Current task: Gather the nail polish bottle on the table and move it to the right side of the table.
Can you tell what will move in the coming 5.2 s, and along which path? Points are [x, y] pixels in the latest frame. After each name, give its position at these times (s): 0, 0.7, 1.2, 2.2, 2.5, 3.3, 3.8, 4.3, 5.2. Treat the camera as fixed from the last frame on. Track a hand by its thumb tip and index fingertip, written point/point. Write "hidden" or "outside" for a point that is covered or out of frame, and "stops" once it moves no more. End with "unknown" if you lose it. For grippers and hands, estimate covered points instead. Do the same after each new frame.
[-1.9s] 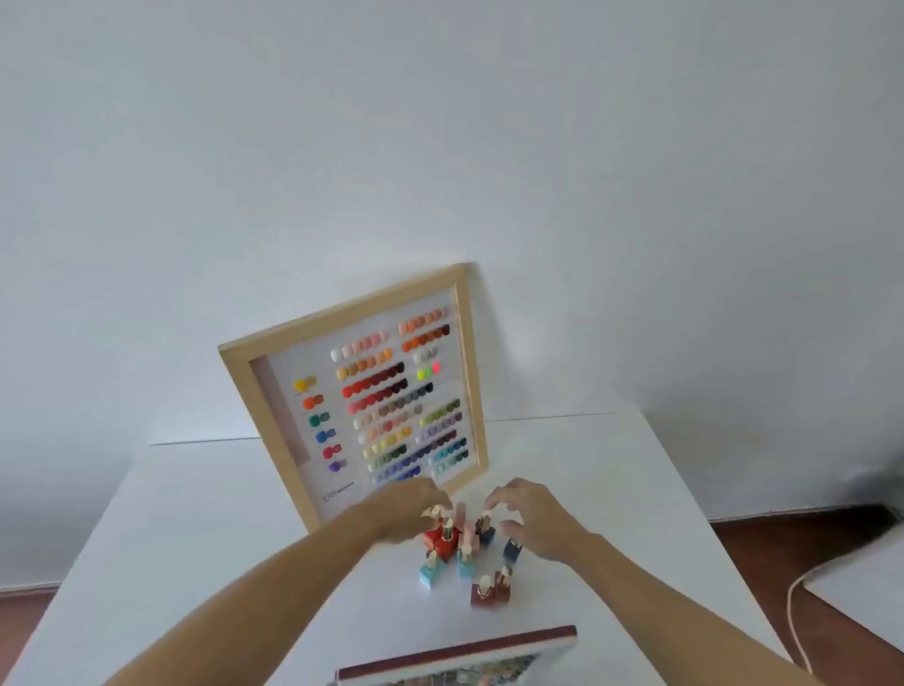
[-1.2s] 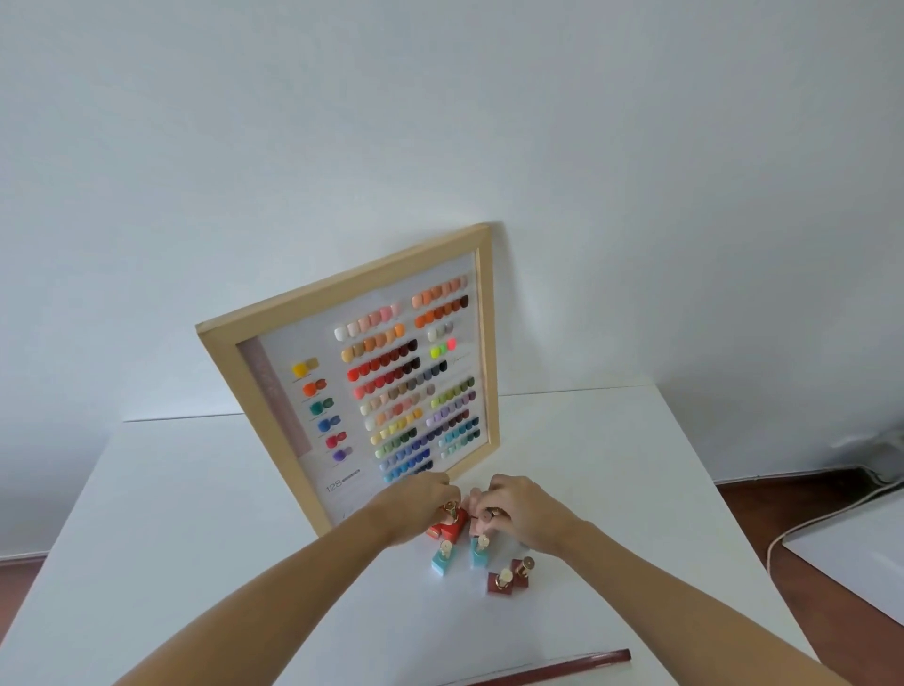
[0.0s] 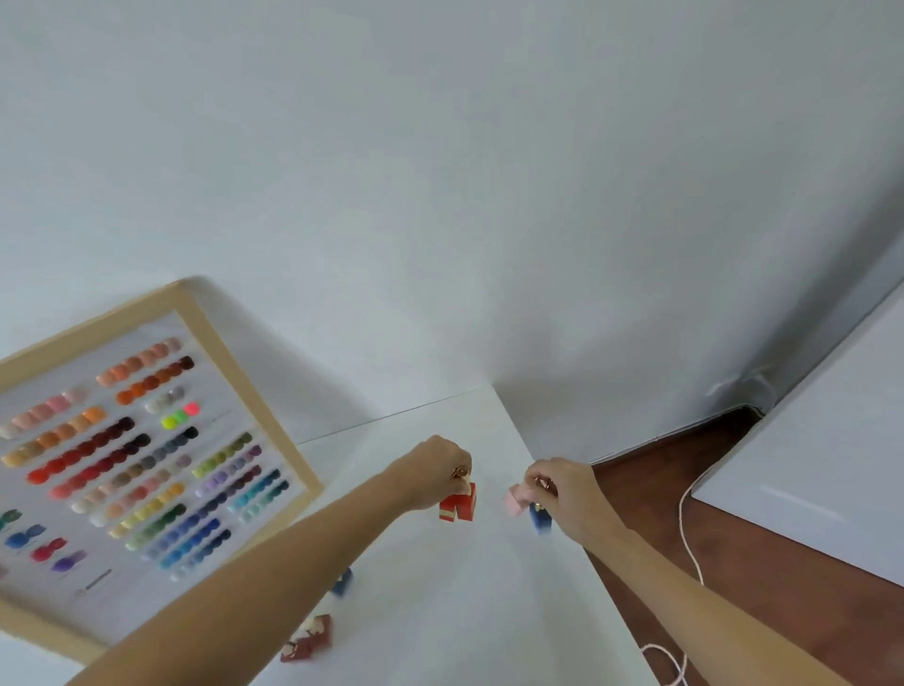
pair of red nail polish bottles: [458, 502] [498, 497] [493, 491] stops
pair of turquoise nail polish bottles: [245, 630] [245, 630] [245, 630] [245, 630] [265, 627] [271, 599] [428, 551] [492, 534] [496, 522]
blue nail polish bottle: [342, 581] [342, 581] [342, 581] [342, 581] [342, 581] [361, 570] [503, 547] [527, 530] [530, 528]
maroon nail polish bottle: [321, 631] [321, 631] [321, 631] [321, 631] [328, 617] [358, 599] [510, 577] [540, 549] [533, 552]
left hand: [464, 480]/[460, 476] [497, 474]/[495, 474] [465, 483]/[465, 448] [248, 628]/[285, 575] [246, 624]/[271, 596] [278, 569]/[286, 564] [433, 523]/[431, 524] [492, 510]/[496, 506] [469, 509]/[483, 478]
right hand: [531, 489]/[531, 494] [526, 481]/[532, 488] [524, 493]/[524, 475] [301, 623]/[299, 618] [308, 604]/[308, 553] [361, 560]/[359, 558] [523, 546]/[514, 551] [543, 529]/[536, 517] [527, 534]/[519, 495]

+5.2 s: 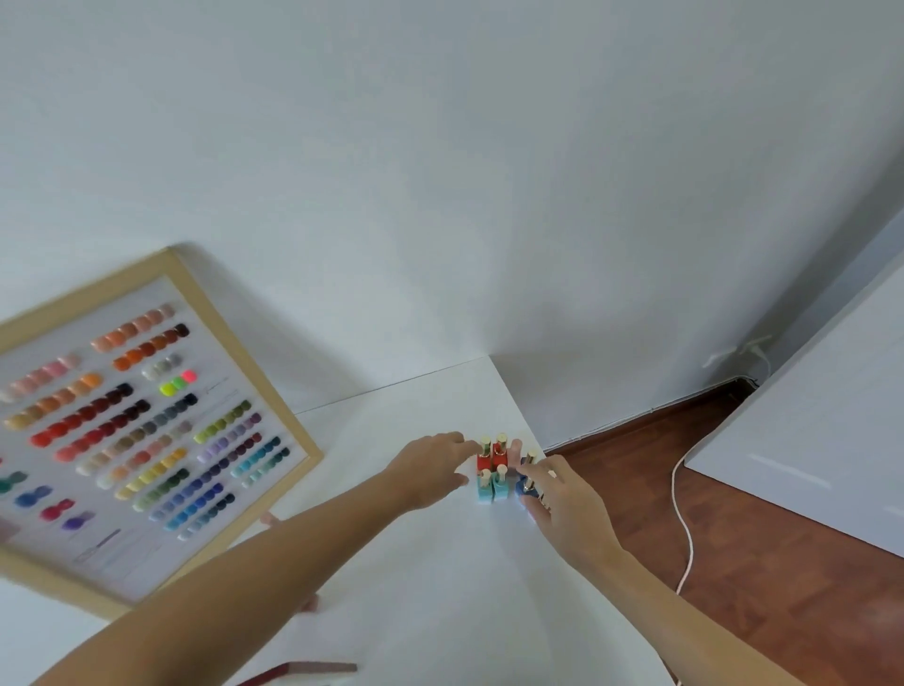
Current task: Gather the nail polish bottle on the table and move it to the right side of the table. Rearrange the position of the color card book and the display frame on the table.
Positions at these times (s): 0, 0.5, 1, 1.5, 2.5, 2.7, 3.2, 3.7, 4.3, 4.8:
pale pink nail polish bottle: [270, 519] [270, 519] [276, 534] [293, 540] [508, 513] stops
dusty rose nail polish bottle: [308, 603] [308, 603] [303, 601] [326, 592] [542, 532] [542, 531] [542, 535] [513, 612] outside hidden
red-covered color card book: [297, 676] [297, 676] [297, 676] [297, 676] [297, 676] [297, 676] [297, 676] [297, 676] outside outside
left hand: [468, 472]/[482, 443] [284, 508]/[296, 484] [258, 527]/[283, 504] [272, 523]/[292, 515] [502, 490]/[502, 491] [502, 491]/[502, 495] [497, 494]/[505, 487] [331, 531]/[341, 492] outside outside
right hand: [525, 496]/[517, 459] [366, 559]/[354, 548] [288, 607]/[272, 593] [328, 578]/[321, 573] [553, 522]/[539, 511] [547, 518]/[538, 513] [544, 523]/[541, 514] [448, 554]/[439, 540] outside outside

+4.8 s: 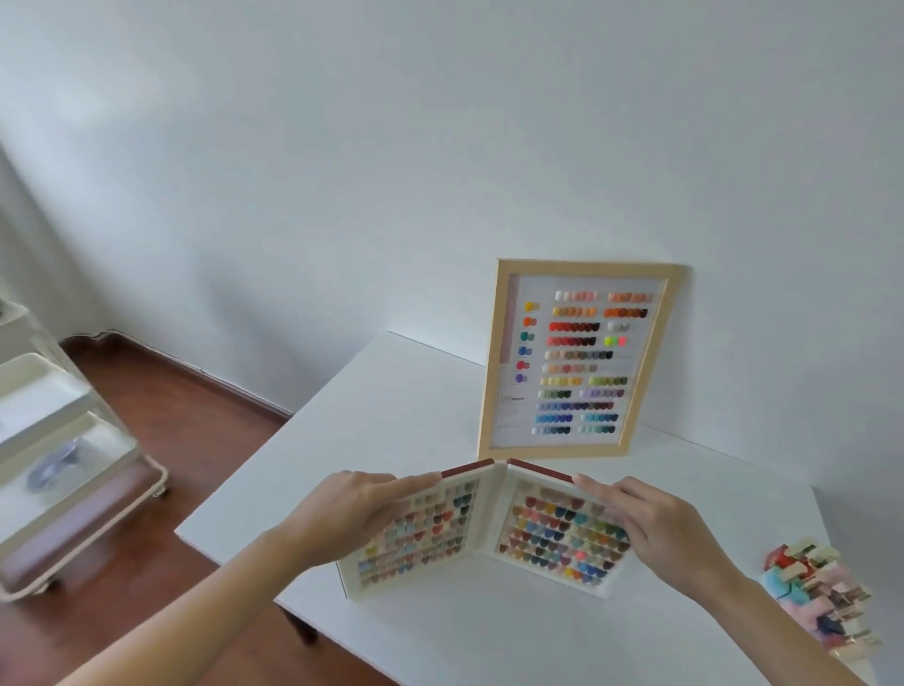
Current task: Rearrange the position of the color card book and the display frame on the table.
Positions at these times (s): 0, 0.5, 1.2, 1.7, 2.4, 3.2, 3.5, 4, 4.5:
red-covered color card book: [487, 516] [393, 466] [341, 398] [335, 392] [316, 383] stops
wooden nail color display frame: [576, 361] [576, 361] [576, 361] [576, 361] [576, 361] [568, 360] [568, 355] [587, 346] [589, 346]
left hand: [407, 499]/[441, 467] [287, 449]/[322, 411] [248, 362]/[270, 333] [255, 360]/[274, 330] [469, 383]/[467, 336] [487, 386]/[495, 327] [492, 367]/[497, 309] [512, 339]/[521, 285] [512, 346]/[524, 290]
right hand: [606, 526]/[578, 472] [480, 419]/[447, 387] [390, 336]/[363, 316] [388, 336]/[368, 314] [576, 383]/[562, 357] [631, 386]/[661, 330] [638, 389]/[667, 335] [650, 391]/[684, 340] [650, 393]/[687, 339]

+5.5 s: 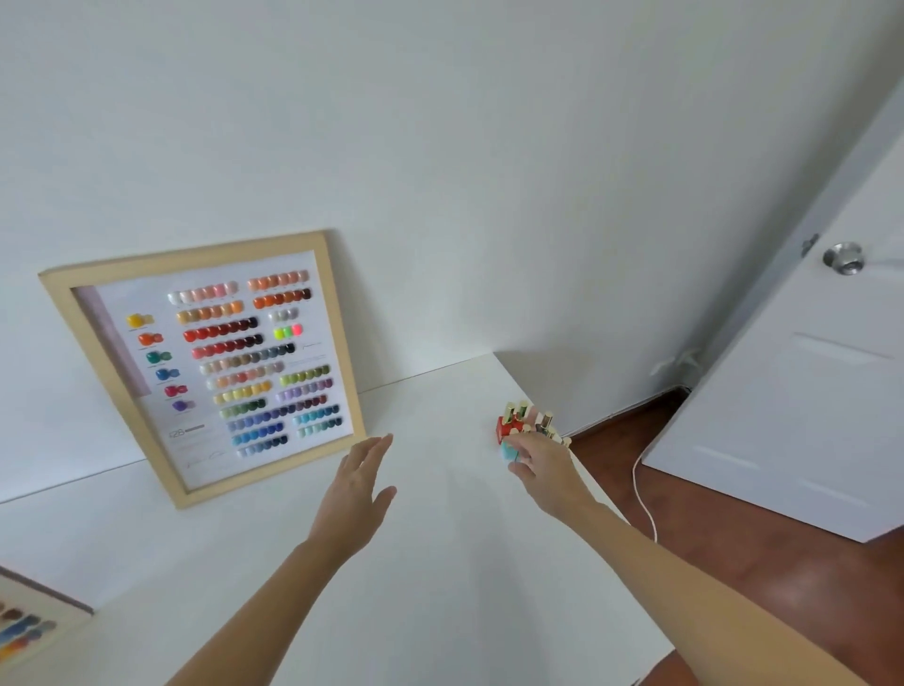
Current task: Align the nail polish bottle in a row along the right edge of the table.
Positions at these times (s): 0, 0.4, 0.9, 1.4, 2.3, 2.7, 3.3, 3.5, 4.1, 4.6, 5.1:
pair of red nail polish bottles: [510, 426] [510, 426] [510, 426] [514, 425] [492, 404] [474, 376] [463, 359] [458, 370] [466, 359] stops
dark blue nail polish bottle: hidden [541, 431] [541, 431] [548, 434] [552, 406] [511, 368] [485, 355] [483, 348] stops
blue nail polish bottle: hidden [543, 450] [543, 450] [543, 450] [551, 414] [512, 376] [493, 363] [492, 367] [486, 356] stops
left hand: [393, 485]/[388, 435] [462, 434]/[461, 403] [508, 407]/[512, 389] [512, 414]/[524, 400] [488, 378]/[487, 382] [462, 362]/[463, 365] [475, 361]/[458, 357] [456, 385]/[440, 369] [471, 370]/[467, 372] stops
right hand: [515, 463]/[506, 442] [573, 412]/[568, 411] [549, 417]/[548, 416] [550, 420]/[546, 417] [560, 396]/[560, 398] [524, 360]/[515, 363] [502, 359]/[479, 345] [502, 370]/[494, 339] [489, 365]/[485, 360] [495, 332]/[475, 327] [487, 335]/[486, 335]

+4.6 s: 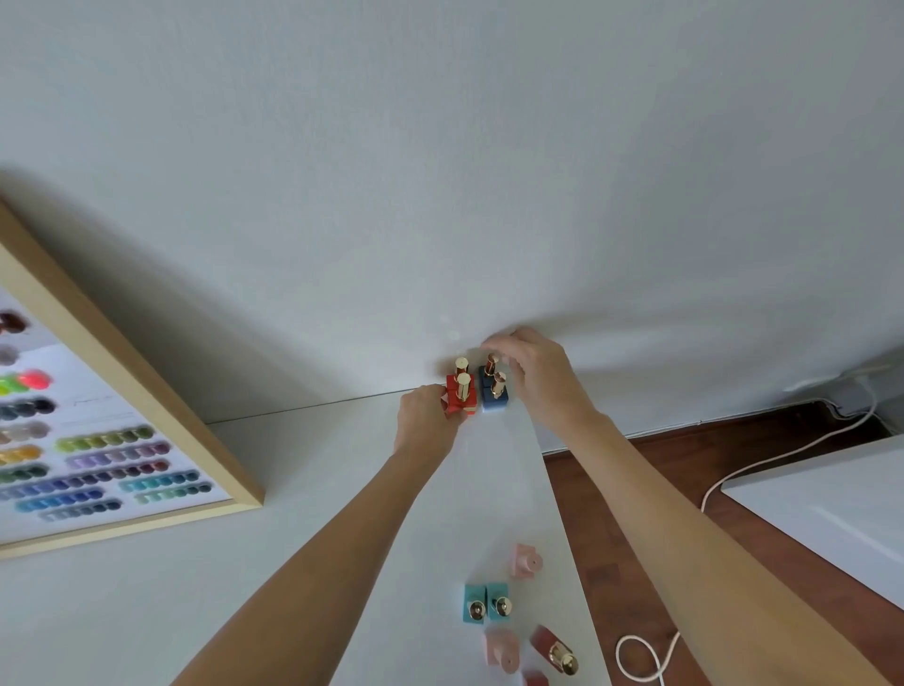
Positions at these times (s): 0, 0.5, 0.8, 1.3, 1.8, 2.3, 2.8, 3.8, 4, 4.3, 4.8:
pair of turquoise nail polish bottles: [486, 603] [486, 603] [486, 603] [486, 603] [486, 603] [486, 603] [488, 607] [419, 579] [398, 542] [384, 485] [400, 433]
maroon nail polish bottle: [551, 648] [551, 648] [551, 648] [551, 648] [551, 648] [551, 648] [561, 679] [590, 681] [582, 583] [479, 462] [439, 397]
dusty rose nail polish bottle: [535, 679] [535, 679] [535, 679] [535, 679] [535, 679] [535, 679] [535, 679] outside [571, 600] [475, 479] [440, 411]
left hand: [465, 406]/[454, 415] [464, 407]/[455, 418] [463, 408]/[454, 420] [471, 401]/[461, 419] [473, 452]/[457, 420] [482, 629]/[538, 584] [496, 614]/[502, 585] [416, 553]/[419, 530] [387, 513]/[393, 496] [360, 461]/[361, 478] [385, 407]/[374, 410]
right hand: [520, 360]/[485, 346] [503, 364]/[502, 363] [531, 383]/[520, 364] [504, 399]/[499, 392] [535, 446]/[533, 419] outside/[560, 658] outside/[567, 682] outside [600, 619]/[600, 618] [488, 480]/[482, 471] [451, 401]/[441, 397]

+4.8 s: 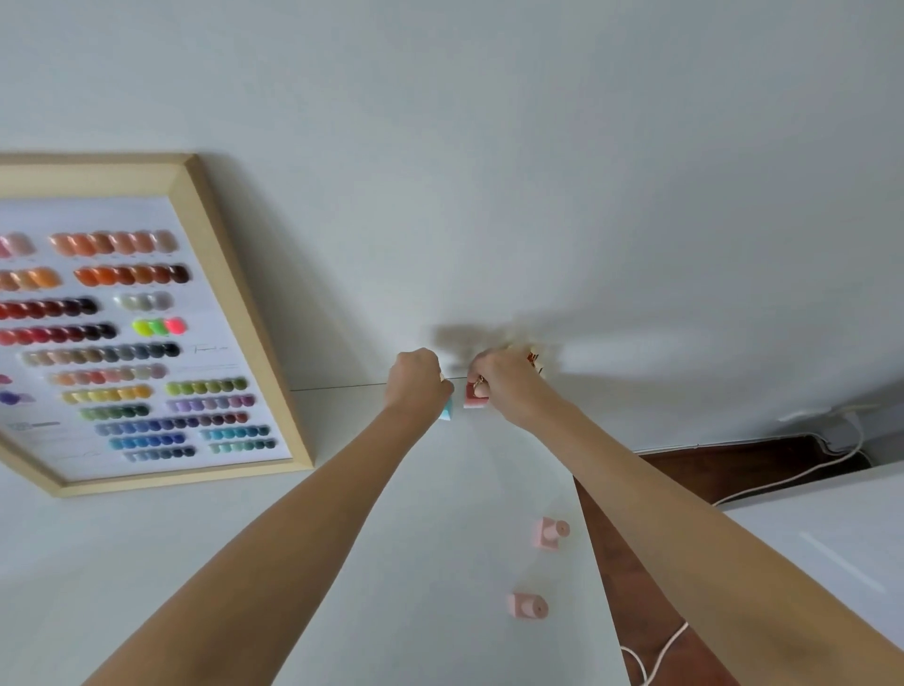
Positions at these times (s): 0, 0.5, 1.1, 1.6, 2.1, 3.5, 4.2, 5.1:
pair of turquoise nail polish bottles: [445, 410] [450, 402] [448, 393] [462, 383] stops
pale pink nail polish bottle: [551, 533] [551, 533] [551, 533] [551, 533] [551, 533] [437, 487] [425, 402] [434, 377]
pale pink nail polish bottle: [527, 605] [527, 605] [527, 605] [527, 605] [527, 605] [498, 506] [441, 421] [438, 393]
left hand: [432, 387]/[427, 387] [467, 390]/[445, 382] [471, 413]/[443, 400] [480, 399]/[463, 399] [479, 422]/[444, 398] [423, 468]/[434, 462] [416, 390]/[424, 379] [431, 402]/[431, 398]
right hand: [492, 386]/[481, 383] [501, 387]/[481, 386] [517, 409]/[542, 366] [515, 393]/[526, 382] [535, 417]/[554, 381] [523, 490]/[515, 479] [457, 407]/[448, 413] [530, 398]/[537, 369]

